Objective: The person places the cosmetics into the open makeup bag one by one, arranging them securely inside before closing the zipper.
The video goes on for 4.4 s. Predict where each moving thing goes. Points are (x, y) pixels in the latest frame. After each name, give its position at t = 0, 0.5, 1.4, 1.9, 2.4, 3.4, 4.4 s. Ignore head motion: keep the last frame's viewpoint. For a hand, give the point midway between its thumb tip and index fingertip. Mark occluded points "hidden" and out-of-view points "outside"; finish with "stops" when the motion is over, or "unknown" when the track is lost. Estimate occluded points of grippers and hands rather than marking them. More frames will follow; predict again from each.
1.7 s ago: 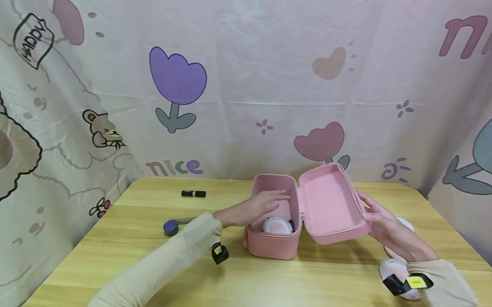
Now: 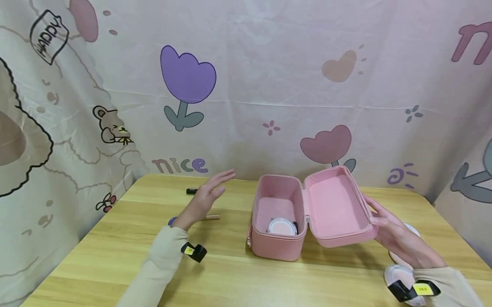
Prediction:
small purple jar: (172, 222) (172, 222) (172, 222) (172, 222) (175, 225) (176, 226) (201, 221)
slim beige cosmetic tube: (208, 217) (208, 217) (208, 217) (208, 217) (208, 217) (198, 209) (186, 208)
left hand: (225, 182) (200, 190) (164, 205) (164, 210) (171, 222) (174, 225) (199, 220)

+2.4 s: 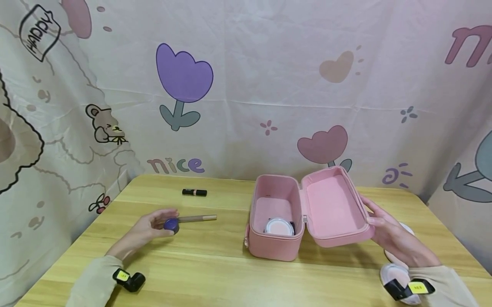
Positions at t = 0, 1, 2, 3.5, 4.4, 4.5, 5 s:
small purple jar: (171, 226) (172, 228) (198, 222) (233, 200) (259, 200) (261, 199) (276, 209)
left hand: (167, 224) (170, 226) (196, 221) (233, 199) (260, 200) (263, 199) (278, 210)

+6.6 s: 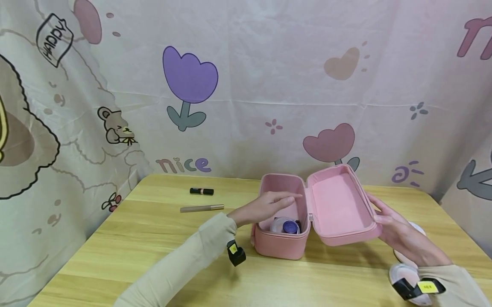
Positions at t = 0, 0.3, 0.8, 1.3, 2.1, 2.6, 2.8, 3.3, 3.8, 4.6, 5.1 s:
slim beige cosmetic tube: (201, 208) (201, 208) (201, 208) (201, 208) (201, 208) (209, 206) (211, 202) (212, 194) (214, 189) (218, 202) (224, 197)
left hand: (293, 199) (290, 196) (248, 173) (225, 181) (213, 206) (207, 210) (212, 206) (219, 190) (215, 175) (220, 187) (224, 179)

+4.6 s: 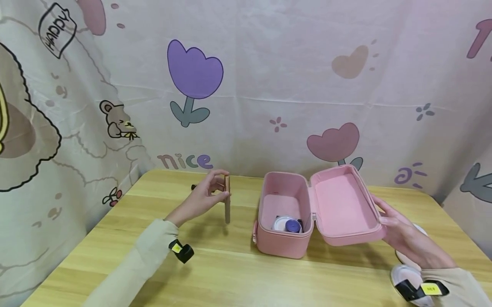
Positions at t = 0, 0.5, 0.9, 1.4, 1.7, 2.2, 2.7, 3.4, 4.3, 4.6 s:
slim beige cosmetic tube: (228, 200) (234, 194) (248, 190) (265, 195) (267, 203) (266, 210) (265, 210) (266, 209) (266, 214) (266, 214)
left hand: (223, 185) (229, 177) (242, 172) (261, 180) (266, 190) (266, 202) (265, 206) (265, 201) (251, 187) (242, 182)

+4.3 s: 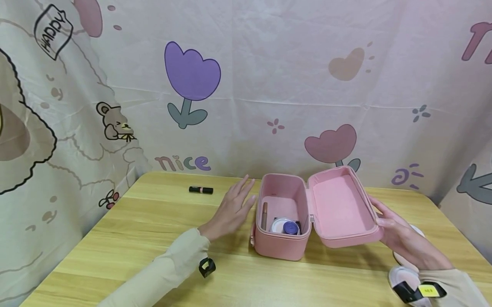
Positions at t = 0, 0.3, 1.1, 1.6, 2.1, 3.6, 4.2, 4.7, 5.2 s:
black lipstick: (201, 190) (201, 190) (201, 190) (201, 190) (201, 190) (209, 186) (216, 192) (225, 194) (230, 197)
left hand: (249, 189) (240, 184) (216, 179) (210, 181) (206, 189) (205, 191) (214, 187) (217, 189) (223, 190)

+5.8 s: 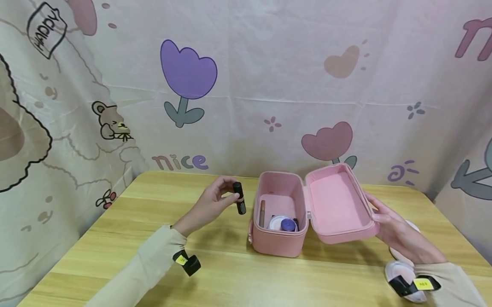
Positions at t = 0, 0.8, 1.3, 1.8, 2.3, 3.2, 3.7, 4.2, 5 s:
black lipstick: (239, 198) (267, 208) (266, 216) (266, 219) (266, 220) (267, 224) stops
left hand: (234, 191) (265, 203) (265, 214) (264, 221) (265, 222) (258, 197) (252, 202) stops
right hand: (364, 205) (364, 205) (364, 204) (365, 205) (364, 205) (365, 205) (364, 204) (372, 194) (395, 223)

